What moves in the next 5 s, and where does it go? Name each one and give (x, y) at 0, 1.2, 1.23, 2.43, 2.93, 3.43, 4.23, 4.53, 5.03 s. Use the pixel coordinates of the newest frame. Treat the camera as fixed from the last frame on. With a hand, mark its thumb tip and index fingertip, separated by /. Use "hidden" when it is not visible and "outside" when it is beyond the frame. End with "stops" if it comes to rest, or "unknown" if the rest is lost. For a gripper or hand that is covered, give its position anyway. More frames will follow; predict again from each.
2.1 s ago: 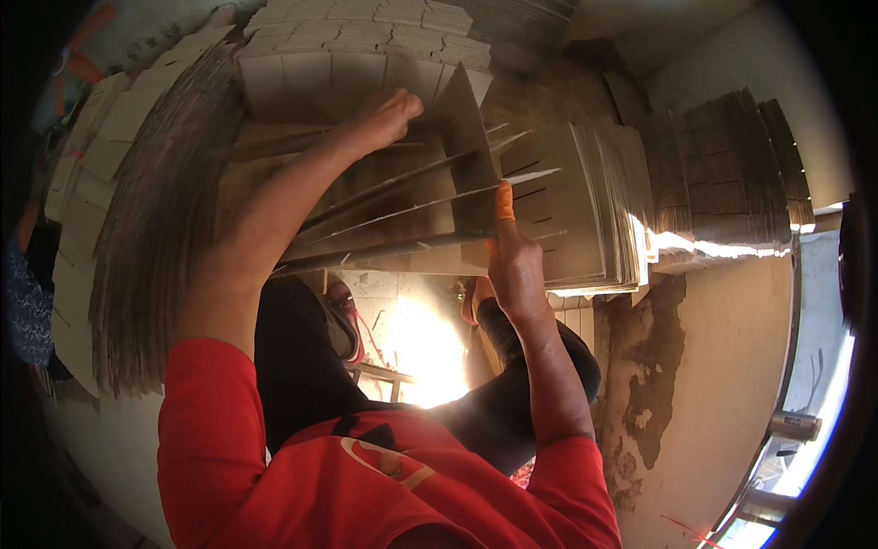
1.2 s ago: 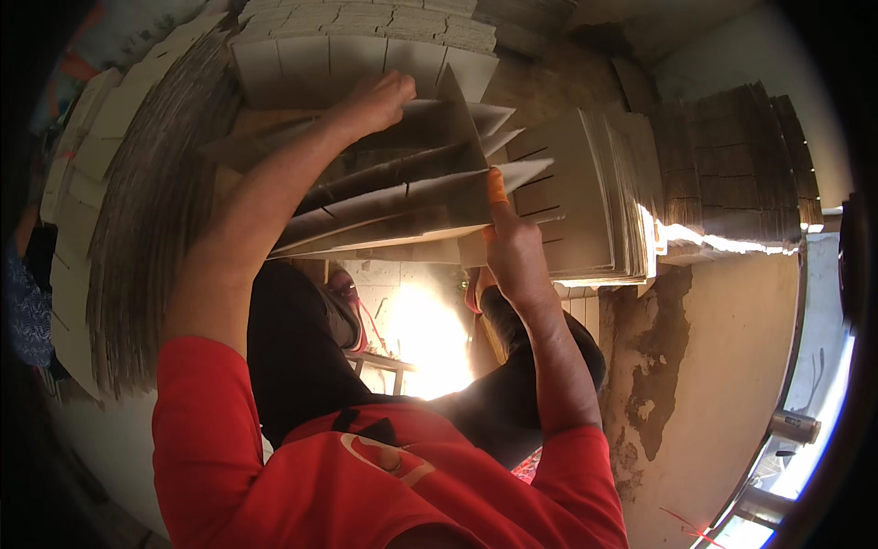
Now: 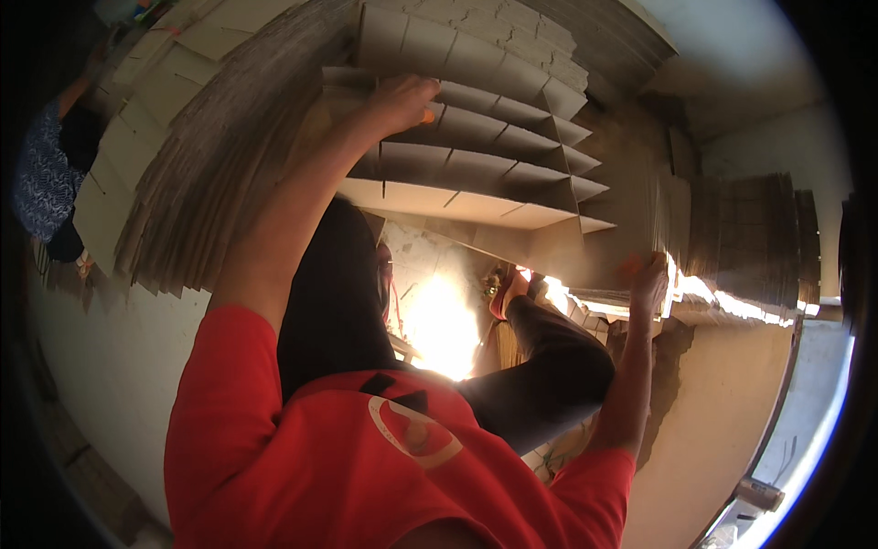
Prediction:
short slotted cardboard strip: (624, 213) (581, 154) (579, 154) (563, 146) (554, 145) (530, 145) (525, 151) (526, 156) (522, 170)
left hand: (430, 109)/(431, 94) (445, 190)/(436, 185) (446, 190)/(437, 185) (472, 113)/(466, 99) (466, 122)/(464, 113) (465, 118)/(462, 112) (490, 114)/(485, 101) (486, 188)/(480, 174) (470, 207)/(472, 196)
right hand: (637, 257)/(650, 258) (626, 176)/(649, 144) (624, 177)/(648, 144) (600, 183)/(625, 140) (587, 189)/(616, 144) (551, 187)/(562, 134) (544, 185)/(548, 144) (545, 199)/(550, 156) (562, 208)/(583, 176)

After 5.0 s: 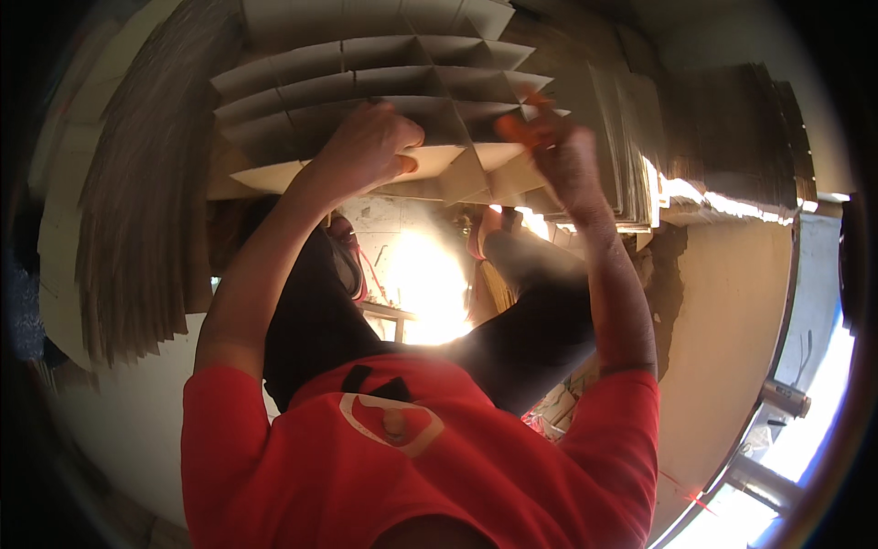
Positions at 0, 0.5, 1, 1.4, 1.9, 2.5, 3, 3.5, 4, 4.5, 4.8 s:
cardboard divider grid: (391, 107) (404, 112) (347, 113) (324, 116) (322, 111) (326, 106) (349, 106) (375, 104) (388, 109) (376, 101) (379, 104)
short slotted cardboard strip: hidden (592, 140) (499, 85) (381, 95) (344, 86) (337, 80) (339, 91) (360, 105) (346, 98) stops
short slotted cardboard strip: hidden hidden hidden hidden hidden hidden hidden hidden (579, 127) (595, 131) (615, 95)
left hand: (405, 160)/(404, 147) (373, 158)/(377, 130) (352, 164)/(353, 150) (358, 162)/(358, 150) (361, 159)/(359, 150) (362, 159)/(360, 155) (363, 154)/(365, 145) (364, 149)/(364, 138) (350, 161)/(354, 126) (317, 166)/(310, 132) (320, 159)/(309, 131)
right hand: (512, 135)/(528, 93) (599, 157)/(621, 152) (561, 92)/(595, 30) (469, 89)/(480, 18) (447, 86)/(461, 12) (452, 94)/(461, 18) (409, 114)/(402, 71) (400, 151)/(395, 111) (596, 149)/(619, 137) (606, 147)/(623, 158) (650, 141)/(651, 140)

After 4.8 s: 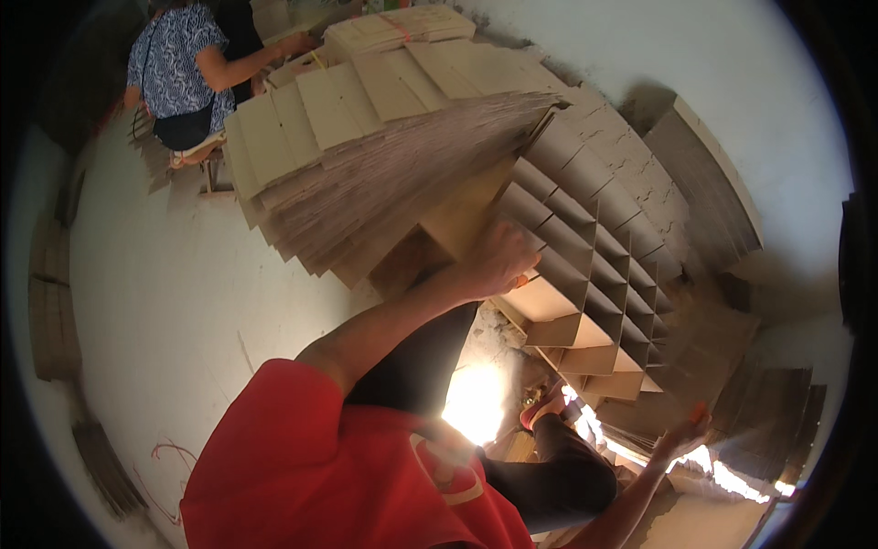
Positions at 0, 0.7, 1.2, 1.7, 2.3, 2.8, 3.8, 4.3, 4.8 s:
cardboard divider grid: (583, 281) (545, 274) (538, 245) (532, 241) (568, 273) (569, 275) (577, 275) (559, 251) (585, 225)
short slotted cardboard strip: (700, 364) (612, 263) (599, 257) (581, 245) (561, 240) (557, 235) (540, 243) hidden hidden
left hand: (522, 280)/(534, 260) (523, 278)/(533, 266) (512, 269)/(518, 264) (514, 265)/(520, 260) (514, 263)/(523, 259) (514, 260)/(525, 255) (516, 262)/(528, 249) (552, 240)/(585, 221) (596, 257)/(586, 251)
right hand: (702, 405)/(702, 406) (643, 311)/(675, 280) (629, 285)/(657, 252) (609, 266)/(634, 232) (577, 254)/(582, 241) (572, 243)/(573, 221) (554, 258)/(555, 248) (592, 303)/(610, 290) (628, 327)/(652, 313)

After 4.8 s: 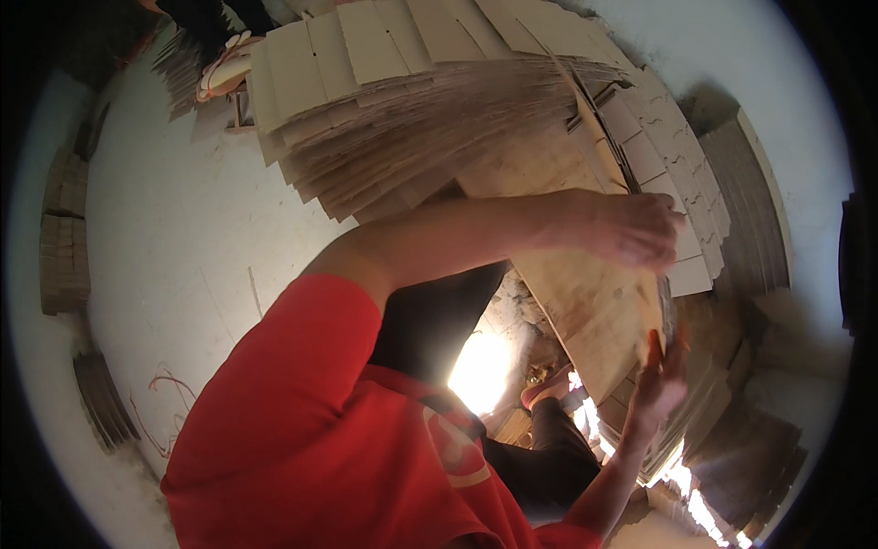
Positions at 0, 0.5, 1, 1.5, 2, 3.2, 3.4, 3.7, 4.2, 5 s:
cardboard divider grid: (638, 220) (506, 15) (430, 40) hidden hidden hidden hidden hidden hidden hidden
short slotted cardboard strip: hidden (658, 391) (664, 386) (737, 384) (755, 328) (724, 323) (723, 326) (723, 334) (706, 322) (718, 317)
long slotted cardboard strip: hidden hidden hidden hidden (659, 210) (636, 239) (633, 242) (632, 250) (643, 289) (632, 310)
left hand: (643, 257)/(636, 249) (477, 28)/(507, 6) (455, 60)/(454, 47) (563, 168)/(582, 149) (657, 222)/(674, 209) (660, 269)/(660, 273) (656, 272)/(658, 277) (656, 279)/(659, 285) (667, 325)/(668, 327) (673, 303)/(691, 283)
right hand: (656, 337)/(682, 328) (642, 431)/(675, 439) (656, 428)/(664, 435) (702, 442)/(705, 445) (717, 396)/(740, 392) (703, 367)/(727, 360) (703, 369)/(724, 364) (702, 374)/(734, 374) (670, 356)/(704, 354) (668, 374)/(708, 360)

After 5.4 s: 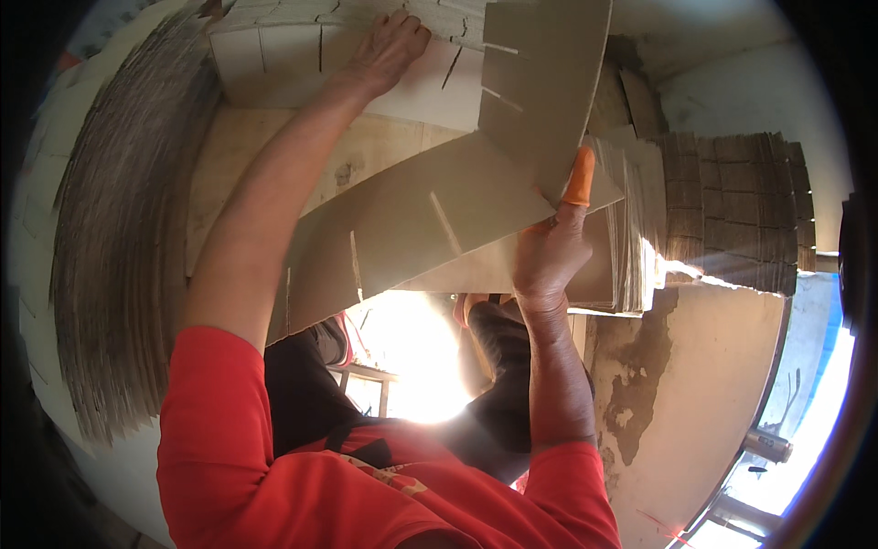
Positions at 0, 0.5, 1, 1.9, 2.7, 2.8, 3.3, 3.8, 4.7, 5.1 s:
short slotted cardboard strip: (542, 89) (546, 90) (544, 96) (543, 99) (537, 110) (536, 111) (539, 109) (523, 101) (523, 109) (520, 114)
long slotted cardboard strip: (418, 220) (417, 217) (422, 221) (420, 227) (427, 236) (427, 237) (427, 230) (430, 251) (426, 249) (421, 246)
long slotted cardboard strip: (357, 69) (356, 76) (362, 84) (368, 93) (381, 104) (381, 108) (431, 170) (424, 189) (429, 197) (425, 198)
long slotted cardboard strip: hidden hidden hidden hidden (364, 66) (364, 66) (364, 66) (350, 70) (371, 96) (410, 117)
left hand: (404, 49)/(418, 37) (410, 54)/(418, 46) (414, 64)/(426, 55) (430, 83)/(434, 86) (463, 105)/(472, 104) (467, 108)/(476, 107) (466, 102)/(459, 77) (409, 47)/(421, 37) (457, 82)/(465, 82) (476, 103)/(481, 99)
right hand: (550, 213)/(590, 155) (553, 215)/(597, 155) (545, 203)/(595, 158) (558, 218)/(597, 162) (550, 219)/(591, 169) (550, 219)/(589, 169) (541, 223)/(567, 173) (535, 217)/(565, 163) (540, 237)/(561, 182) (533, 234)/(553, 181)

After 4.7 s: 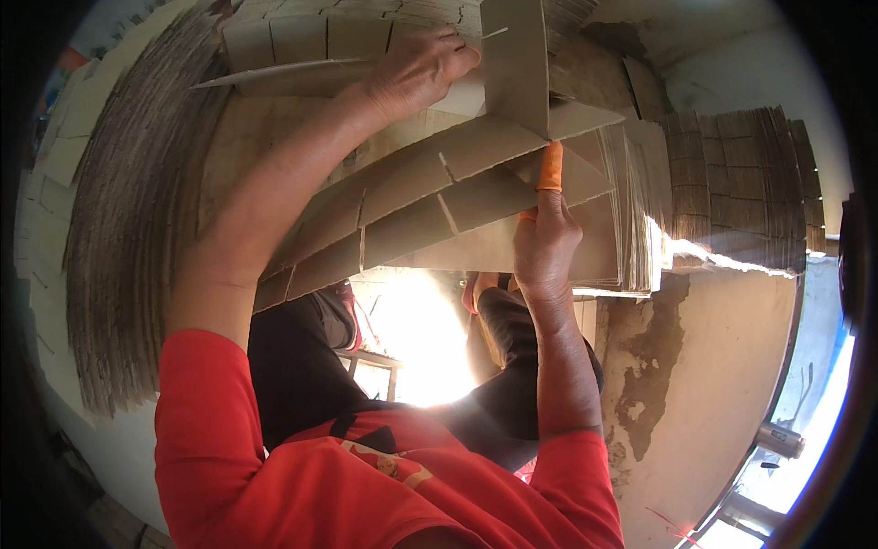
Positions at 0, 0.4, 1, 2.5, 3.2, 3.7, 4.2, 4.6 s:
short slotted cardboard strip: (519, 89) (520, 96) (513, 92) (513, 106) (496, 153) (499, 158) (506, 152) (506, 152)
long slotted cardboard strip: (425, 224) (422, 222) (424, 231) (422, 247) (416, 248) (398, 232) (400, 217) (403, 214)
long slotted cardboard strip: (425, 172) (424, 175) (422, 175) (422, 195) (419, 205) (395, 200) (397, 184) (397, 184)
long slotted cardboard strip: (364, 75) (398, 90) (415, 136) (414, 152) (412, 173) (387, 166) (379, 130) (376, 142)
long slotted cardboard strip: (357, 38) (357, 38) (355, 59) (376, 77) (384, 92) (373, 103) (366, 87) (366, 87)
short slotted cardboard strip: hidden hidden hidden hidden (571, 194) (571, 194) (581, 201) (602, 177)
left hand: (450, 63)/(456, 62) (468, 81)/(471, 76) (407, 38)/(414, 11) (418, 45)/(427, 42) (432, 84)/(434, 72) (372, 104)/(374, 69) (317, 112)/(330, 100) (342, 208)/(348, 170)
right hand: (537, 210)/(553, 151) (531, 208)/(547, 152) (534, 210)/(553, 147) (536, 232)/(553, 170) (525, 234)/(525, 173) (532, 222)/(538, 181) (596, 232)/(625, 217) (645, 221)/(659, 224)

